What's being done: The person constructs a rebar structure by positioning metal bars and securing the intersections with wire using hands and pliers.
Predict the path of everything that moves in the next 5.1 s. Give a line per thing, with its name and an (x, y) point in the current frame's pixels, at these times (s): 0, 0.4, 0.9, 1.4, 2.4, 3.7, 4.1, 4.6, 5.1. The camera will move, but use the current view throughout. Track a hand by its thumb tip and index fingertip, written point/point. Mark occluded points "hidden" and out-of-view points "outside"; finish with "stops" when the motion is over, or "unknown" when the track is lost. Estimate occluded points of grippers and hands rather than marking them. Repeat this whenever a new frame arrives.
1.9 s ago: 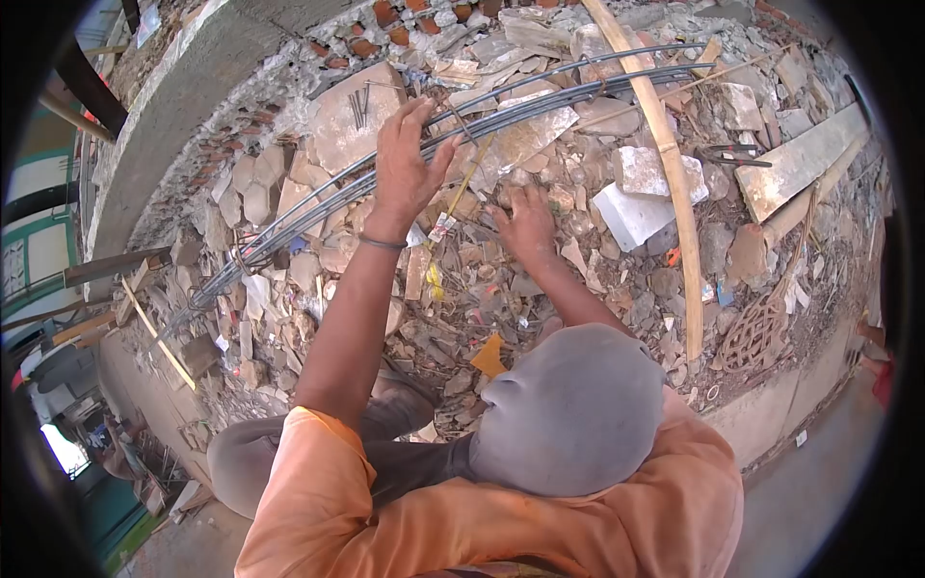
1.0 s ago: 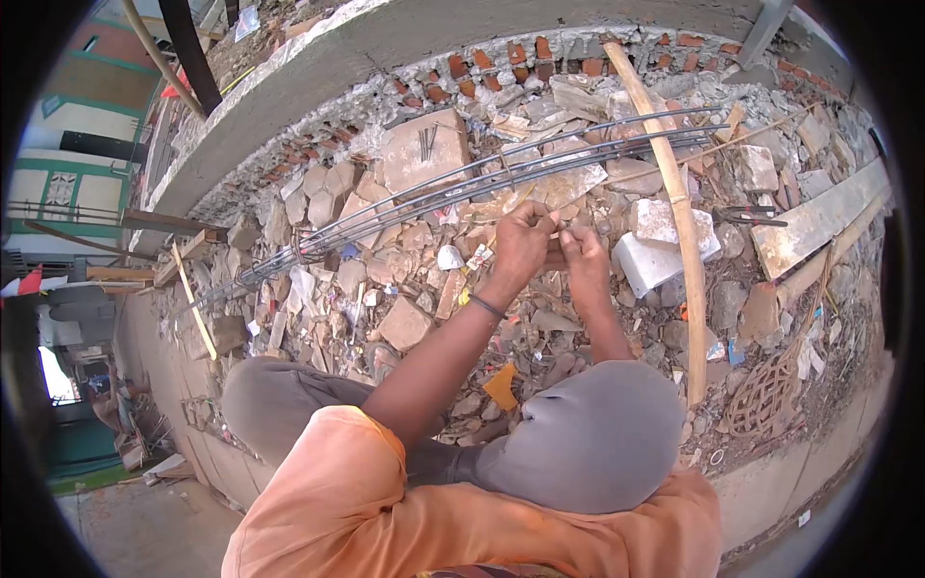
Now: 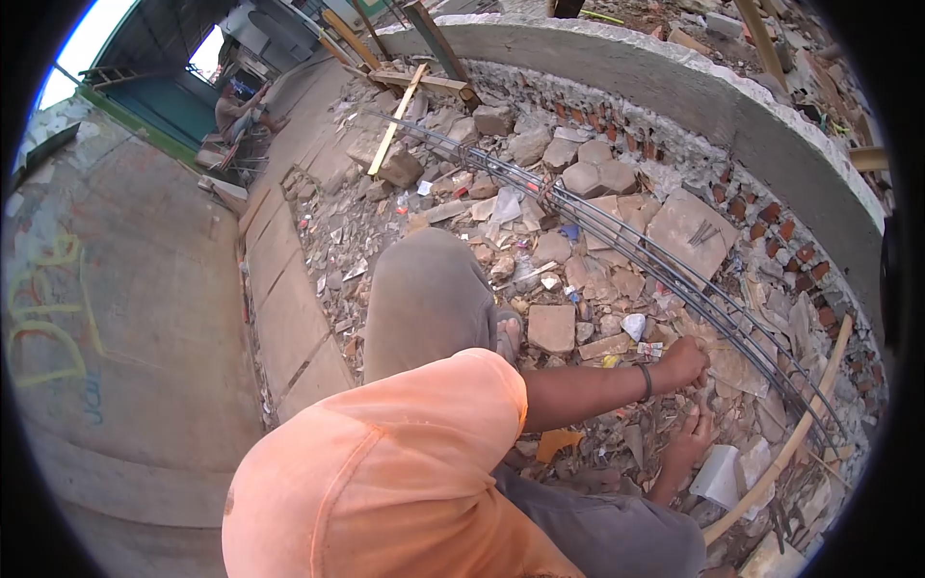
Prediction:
bundle of long steel rebar rods: (671, 272) (671, 272) (671, 276) (666, 284) (677, 298) (671, 291) (661, 280) (667, 296) (656, 282)
thin tie wire: (716, 386) (713, 379) (738, 331) (738, 331) (734, 334) (729, 329) stops
left hand: (713, 358)/(706, 369) (730, 357)/(719, 366) (743, 321)/(744, 309) (744, 326)/(747, 321) (717, 338)/(735, 333) (720, 322)/(731, 302) (736, 320)/(730, 299) (734, 320)/(727, 314) (721, 306)/(707, 306)
right hand: (692, 409)/(702, 399) (704, 401)/(702, 389) (733, 346)/(731, 340) (733, 341)/(731, 336) (731, 328)/(726, 342) (729, 341)/(726, 339) stops

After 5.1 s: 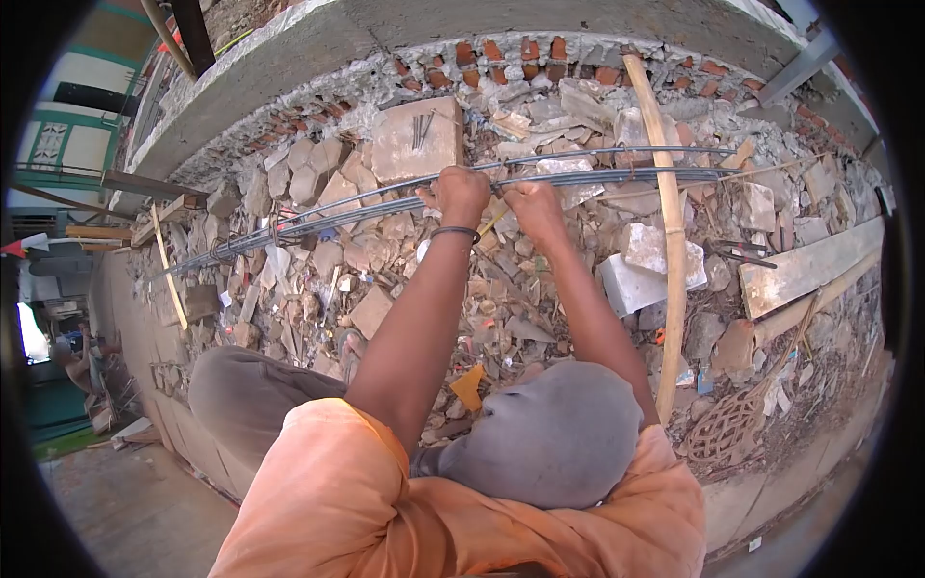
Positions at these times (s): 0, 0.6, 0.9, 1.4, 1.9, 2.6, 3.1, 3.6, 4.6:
bundle of long steel rebar rods: (451, 186) (452, 188) (445, 186) (423, 188) (413, 196) (407, 197) (406, 198) (421, 193) (462, 178)
thin tie wire: (497, 186) (498, 183) (500, 183) (500, 183) (491, 183) (488, 162) (487, 154) (496, 187) (497, 188)
left hand: (479, 171)/(470, 181) (489, 177)/(486, 179) (489, 197)/(494, 184) (485, 195)/(491, 183) (477, 194)/(489, 183) (483, 188)/(487, 179) (479, 189)/(476, 165) (484, 191)/(484, 173) (485, 190)/(487, 166)
right hand: (507, 197)/(503, 193) (504, 193)/(505, 194) (505, 190)/(503, 195) (498, 194)/(500, 200) (491, 198)/(500, 188) (492, 176)/(491, 167) (485, 172)/(498, 170) (507, 196)/(504, 201) (733, 257)/(732, 235)

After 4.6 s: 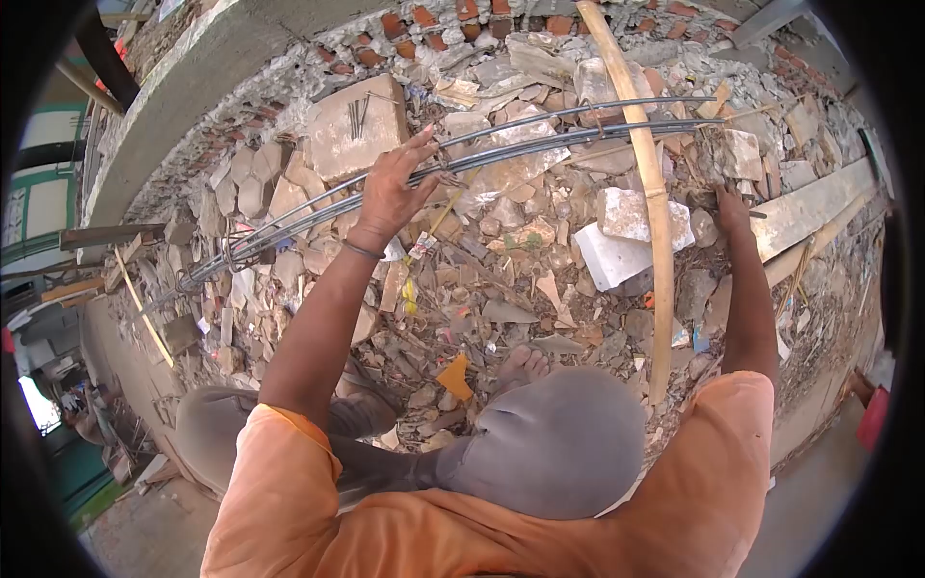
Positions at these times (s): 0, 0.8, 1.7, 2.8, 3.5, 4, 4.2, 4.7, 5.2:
long dark pliers with red handle marks: (730, 207) (554, 256) (483, 174) (481, 172) (500, 159) (438, 242) (429, 240) (503, 172) (463, 221)
bundle of long steel rebar rods: (405, 168) (365, 189) (372, 186) stops
thin tie wire: (447, 172) hidden hidden (457, 166) (467, 163) (445, 167) (443, 163) (474, 156) (457, 157)
right hand: (719, 208)/(716, 185) (584, 289)/(580, 273) (502, 188)/(518, 144) (515, 173)/(526, 154) (533, 158)/(548, 150) (442, 253)/(459, 271) (430, 251)/(455, 254) (540, 176)/(545, 159) (474, 233)/(489, 252)

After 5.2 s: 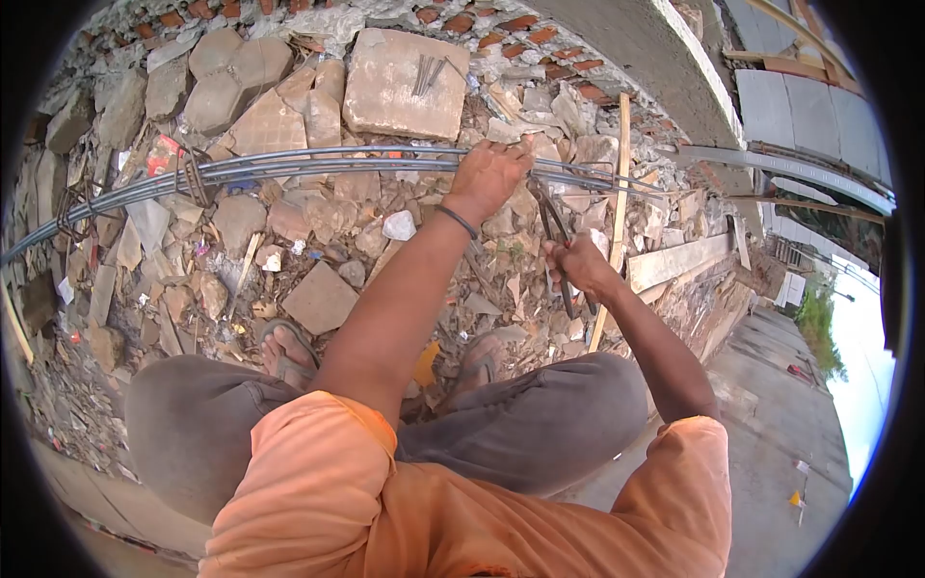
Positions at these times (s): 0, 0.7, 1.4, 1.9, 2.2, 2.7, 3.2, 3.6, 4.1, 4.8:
long dark pliers with red handle marks: (558, 237) (580, 246) (586, 216) (584, 206) (580, 200) (563, 229) (565, 246) (571, 236) (575, 219) (587, 208)
left hand: (516, 172)/(526, 160) (561, 201)/(557, 209) (484, 163)/(498, 167) (498, 166)/(503, 168) (497, 165)/(503, 168) (500, 165)/(503, 167) (499, 175)/(519, 181) (531, 172)/(558, 182) (556, 194)/(567, 185) (565, 190)/(566, 189)
right hand: (545, 244)/(549, 261) (560, 258)/(570, 222) (610, 247)/(614, 216) (611, 226)/(610, 208) (599, 216)/(598, 198) (562, 254)/(565, 267) (566, 253)/(549, 272) (574, 284)/(598, 227) (598, 258)/(609, 222) (609, 225)/(611, 214)

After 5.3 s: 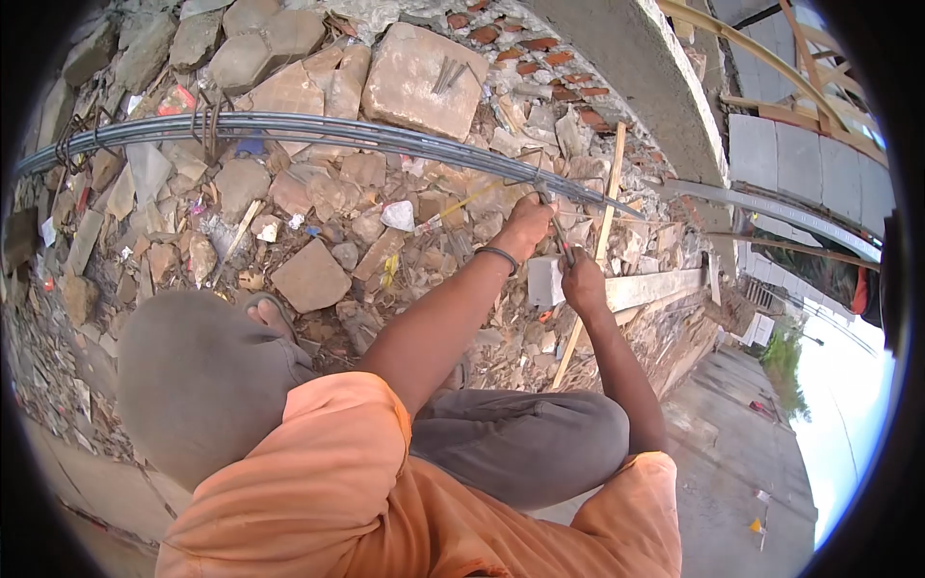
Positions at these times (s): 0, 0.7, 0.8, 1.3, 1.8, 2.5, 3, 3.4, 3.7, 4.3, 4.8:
long dark pliers with red handle marks: (562, 243) (576, 234) (570, 244) (582, 238) (575, 247) (591, 235) (590, 218) (572, 245) (587, 246) (579, 253) (542, 281)
left hand: (558, 204)/(556, 205) (561, 199)/(562, 200) (562, 197)/(563, 201) (567, 193)/(568, 203) (570, 197)/(572, 207) (578, 194)/(582, 207) (580, 198)/(582, 207) (576, 198)/(579, 216) (574, 190)/(585, 209) (571, 203)/(576, 217) (540, 214)/(544, 231)
right hand: (566, 260)/(570, 251) (577, 258)/(583, 247) (565, 271)/(567, 262) (598, 257)/(604, 246) (576, 264)/(573, 277) (603, 264)/(618, 224) (614, 234)/(617, 209) (561, 269)/(563, 282) (585, 272)/(604, 237) (566, 271)/(577, 257) (551, 294)/(531, 299)

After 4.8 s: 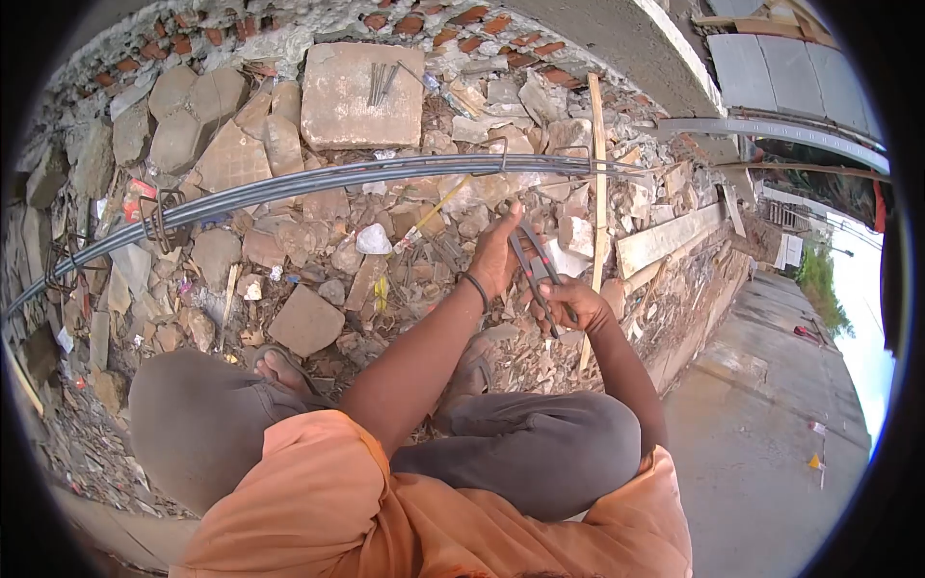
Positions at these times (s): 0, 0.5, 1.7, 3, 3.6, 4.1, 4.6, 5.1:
long dark pliers with red handle marks: (538, 272) (498, 235) (473, 282) (473, 282) (473, 282) (473, 282) hidden hidden
bundle of long steel rebar rods: (379, 172) (413, 168) (391, 153) (344, 155) stops
thin tie wire: hidden hidden hidden (462, 251) (507, 247) (511, 232) (472, 279) (461, 273)
left hand: (514, 204)/(526, 218) (514, 185)/(519, 173) (482, 156)/(510, 131) (449, 270)/(440, 247) (517, 255)/(515, 248) (331, 277)/(349, 232) (162, 247)/(166, 195) (181, 246)/(169, 194)
right hand: (545, 288)/(527, 295) (506, 267)/(502, 263) (479, 186)/(489, 172) (465, 269)/(474, 235) (504, 259)/(492, 228) (513, 231)/(493, 226) (477, 281)/(462, 281) (467, 276)/(453, 275)

